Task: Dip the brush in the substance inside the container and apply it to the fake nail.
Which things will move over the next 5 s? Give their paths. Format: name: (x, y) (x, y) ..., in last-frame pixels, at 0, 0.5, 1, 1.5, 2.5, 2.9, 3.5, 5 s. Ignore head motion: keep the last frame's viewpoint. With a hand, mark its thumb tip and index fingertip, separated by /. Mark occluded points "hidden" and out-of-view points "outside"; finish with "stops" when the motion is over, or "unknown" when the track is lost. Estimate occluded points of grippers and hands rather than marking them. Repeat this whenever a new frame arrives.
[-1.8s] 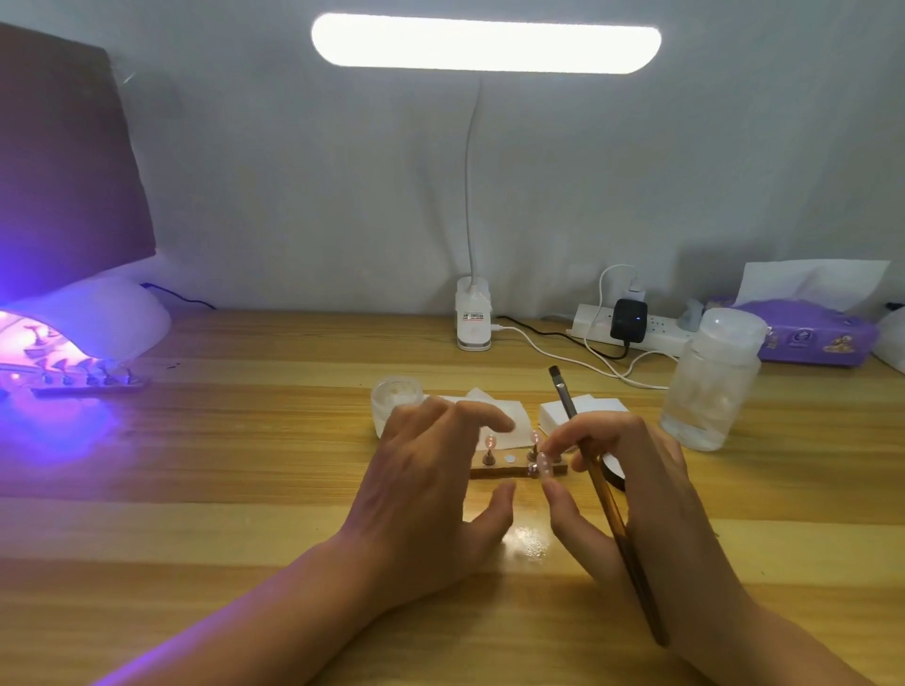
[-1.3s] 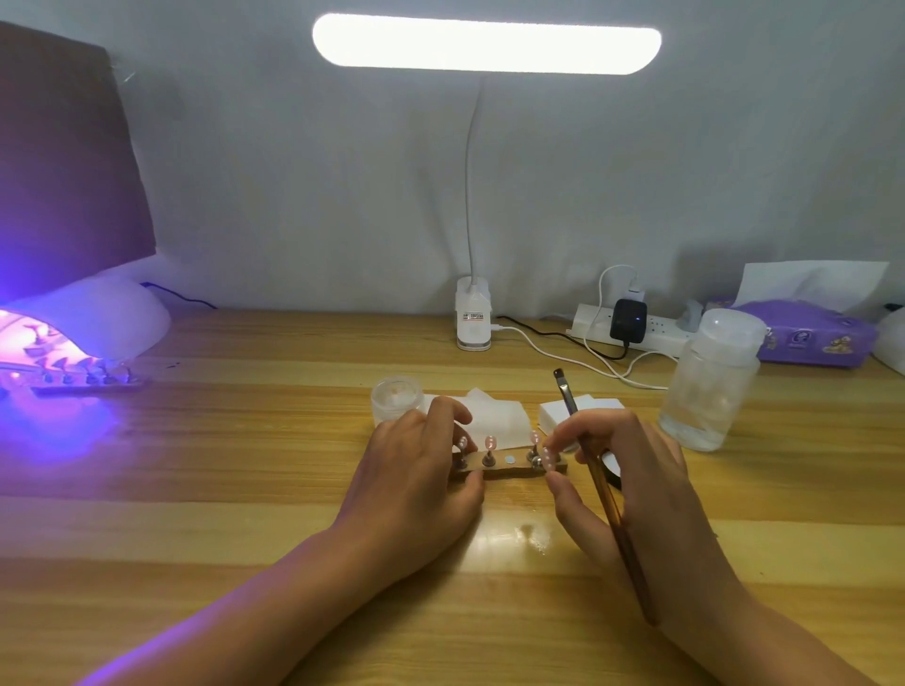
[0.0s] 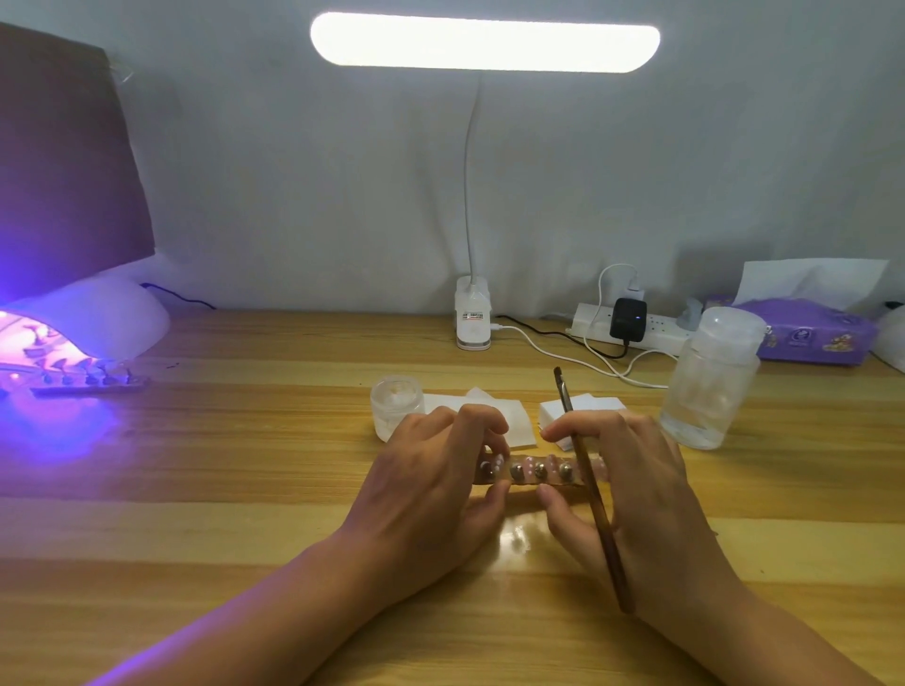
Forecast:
brown-handled nail brush: (594, 489) (583, 507) (585, 507) (596, 502) (622, 554) (629, 554) (665, 559) (664, 444)
small translucent gel jar: (396, 405) (396, 405) (396, 405) (396, 405) (396, 405) (396, 405) (396, 405) (443, 382)
wooden nail stand base: (537, 471) (541, 473) (507, 459) stops
pink fake nail on metal peg: (520, 470) (530, 473) (530, 471) (537, 466) (504, 434) (507, 438) (505, 437) (491, 427)
left hand: (510, 483)/(505, 429) (512, 480)/(508, 437) (494, 455)/(475, 412) (530, 486)/(531, 446) (502, 444)/(504, 439) (503, 443)/(502, 439) (499, 441)/(501, 439) (487, 434)/(486, 424)
right hand: (540, 494)/(547, 433) (536, 491)/(538, 448) (531, 487)/(538, 447) (530, 489)/(551, 434) (553, 495)/(550, 478) (549, 492)/(547, 480) (577, 483)/(572, 477) (625, 433)/(614, 402)

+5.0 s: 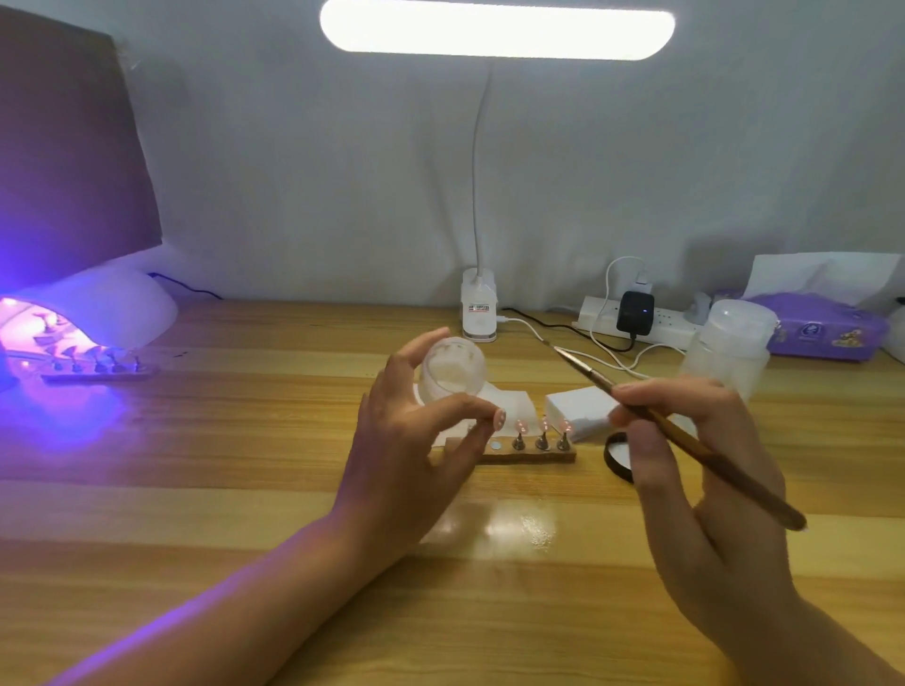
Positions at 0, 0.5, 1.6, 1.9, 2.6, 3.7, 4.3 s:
brown-handled nail brush: (674, 434) (620, 453) (637, 465) (638, 460) (615, 465) (640, 539) (628, 542)
small translucent gel jar: (451, 372) (525, 422) (506, 409) (401, 363) (406, 393) stops
pink fake nail on metal peg: (498, 417) (562, 491) (552, 468) (446, 378) (443, 396) (514, 429) (511, 425)
left hand: (494, 424)/(493, 414) (559, 487)/(562, 482) (547, 472)/(555, 459) (450, 387)/(453, 382) (448, 403)/(450, 397) (515, 434)/(517, 429) (513, 431)/(510, 423)
right hand: (635, 423)/(624, 391) (585, 447)/(572, 428) (601, 446)/(584, 426) (596, 442)/(600, 408) (577, 448)/(583, 425) (562, 486)/(568, 470) (560, 489)/(562, 479)

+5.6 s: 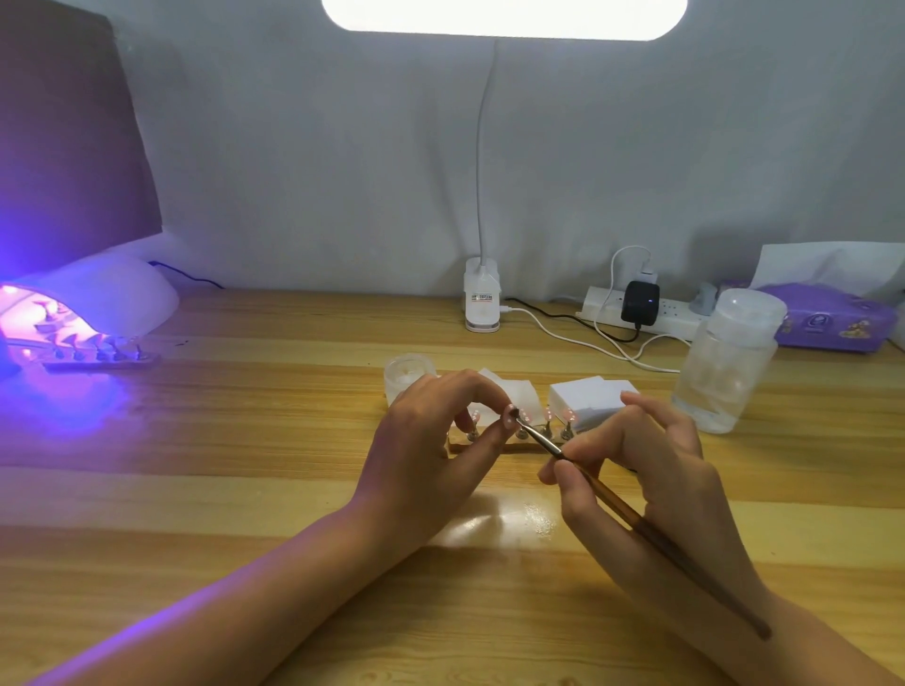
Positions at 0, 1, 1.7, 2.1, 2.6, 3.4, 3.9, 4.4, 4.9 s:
brown-handled nail brush: (639, 522) (624, 531) (621, 527) (616, 532) (631, 544) (604, 498) (617, 498) (617, 494) (609, 501)
pink fake nail on metal peg: (511, 416) (510, 413) (511, 413) (510, 413) (510, 412) (539, 448) (553, 442) (559, 443) (553, 453)
left hand: (517, 417)/(511, 414) (515, 415)/(505, 411) (516, 417)/(509, 412) (516, 420)/(509, 414) (517, 417)/(509, 412) (545, 457)/(528, 429) (509, 451)/(499, 397) (492, 443)/(482, 390) (503, 464)/(508, 412)
right hand: (560, 468)/(567, 466) (563, 475)/(546, 462) (559, 470)/(544, 457) (556, 477)/(541, 464) (571, 483)/(555, 474) (545, 467)/(538, 432) (554, 456)/(560, 413) (554, 455)/(560, 412) (547, 464)/(553, 422)

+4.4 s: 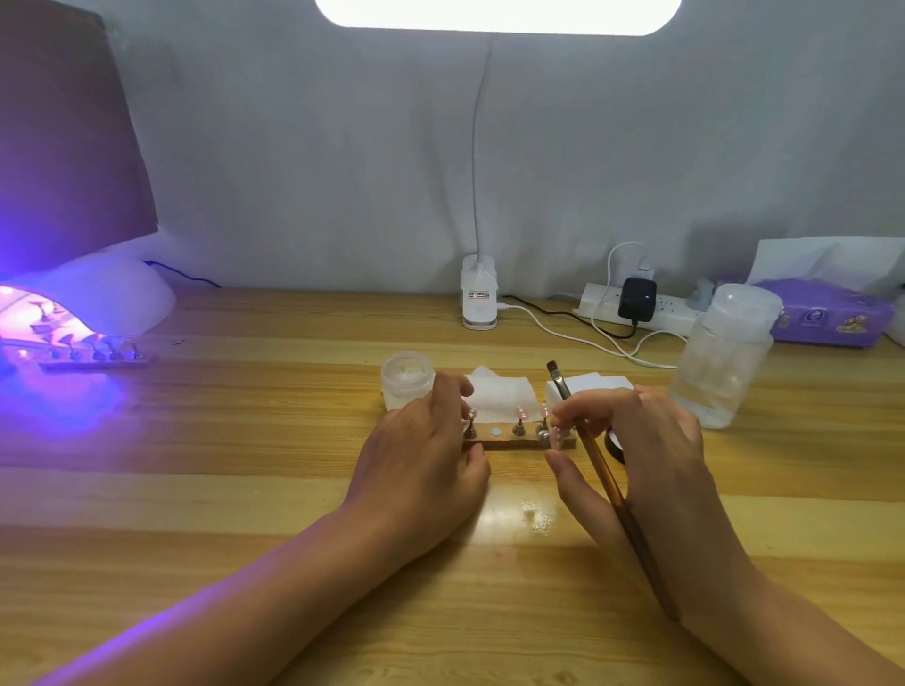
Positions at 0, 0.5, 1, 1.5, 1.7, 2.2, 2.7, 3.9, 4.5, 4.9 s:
brown-handled nail brush: (612, 489) (605, 497) (598, 497) (590, 485) (594, 486) (598, 495) (621, 506) (621, 515) (608, 504) (604, 500)
wooden nail stand base: (512, 436) (524, 445) (541, 454) (537, 444) (521, 438) stops
pink fake nail on metal peg: (552, 437) (546, 447) (543, 453) (507, 430) stops
pink fake nail on metal peg: (470, 424) (470, 424) (470, 424) (470, 424) (470, 424) (478, 423) (498, 412) (497, 400) (456, 390) (456, 393)
left hand: (489, 439)/(478, 387) (500, 461)/(504, 408) (521, 468)/(517, 420) (505, 454)/(506, 411) (492, 439)/(484, 401) (485, 428)/(483, 422) (495, 421)/(495, 415) (494, 410)/(497, 402) (460, 393)/(458, 386) (461, 394)/(459, 386)
right hand: (550, 451)/(556, 408) (543, 459)/(549, 418) (545, 464)/(543, 428) (542, 471)/(545, 417) (541, 464)/(547, 416) (544, 458)/(544, 422) (559, 454)/(556, 433) (555, 462)/(556, 439) (551, 454)/(547, 444) (550, 455)/(544, 441)

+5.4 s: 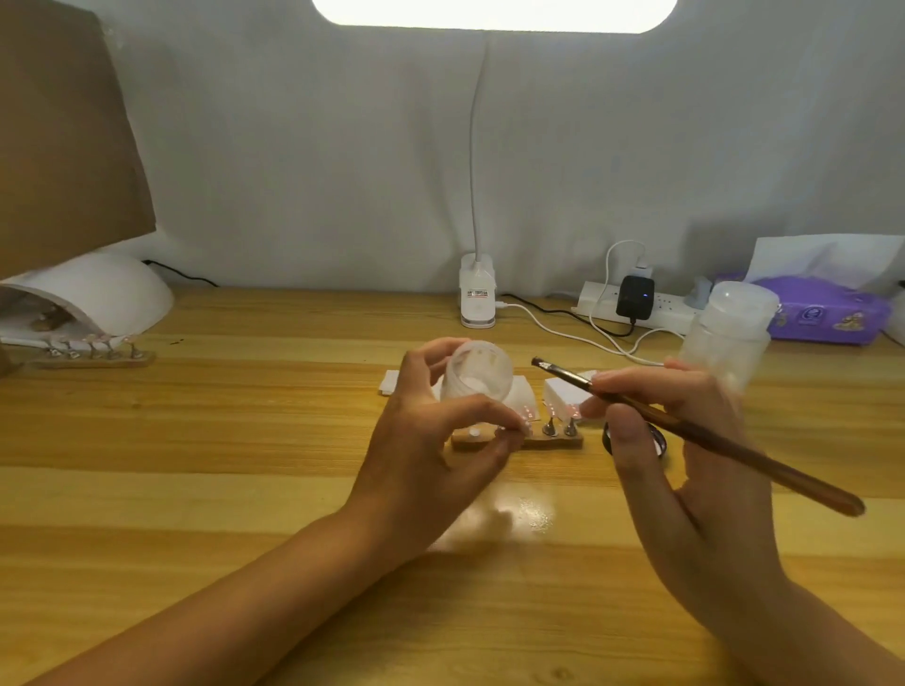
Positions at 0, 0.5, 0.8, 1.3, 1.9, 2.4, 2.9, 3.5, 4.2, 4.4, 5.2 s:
brown-handled nail brush: (696, 434) (711, 425) (718, 444) (652, 451) (662, 462) (654, 455) (694, 482) (635, 477) (642, 437) (655, 436) (635, 438)
small translucent gel jar: (477, 375) (556, 433) (558, 439) (556, 439) (556, 440) (555, 439) (507, 388) (388, 377) (380, 378) stops
pink fake nail on metal peg: (522, 430) (591, 511) (594, 523) (584, 522) (585, 521) (587, 519) (555, 449) (433, 394) (489, 404) (499, 412) (497, 416)
left hand: (519, 441)/(522, 420) (587, 527)/(596, 513) (592, 535)/(598, 518) (579, 525)/(594, 512) (577, 522)/(587, 514) (577, 524)/(589, 512) (540, 466)/(545, 449) (431, 397)/(434, 390) (486, 406)/(485, 399) (490, 421)/(495, 413) (499, 426)/(502, 422)
right hand: (615, 412)/(599, 384) (636, 399)/(622, 376) (624, 422)/(628, 388) (589, 448)/(585, 430) (596, 454)/(592, 436) (593, 442)/(591, 430) (607, 434)/(598, 406) (579, 439)/(556, 414) (580, 412)/(567, 399) (595, 420)/(590, 412) (574, 429)/(562, 411)

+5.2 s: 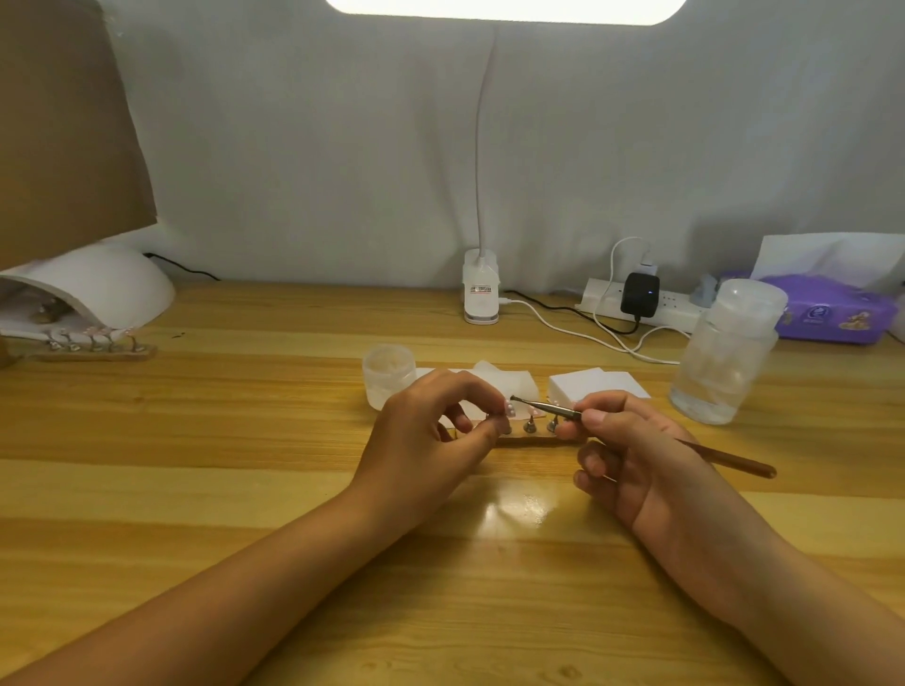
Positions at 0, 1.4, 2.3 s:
brown-handled nail brush: (643, 436) (655, 422) (647, 487)
right hand: (582, 426)/(568, 408) (596, 400)/(592, 402) (559, 460)/(565, 439)

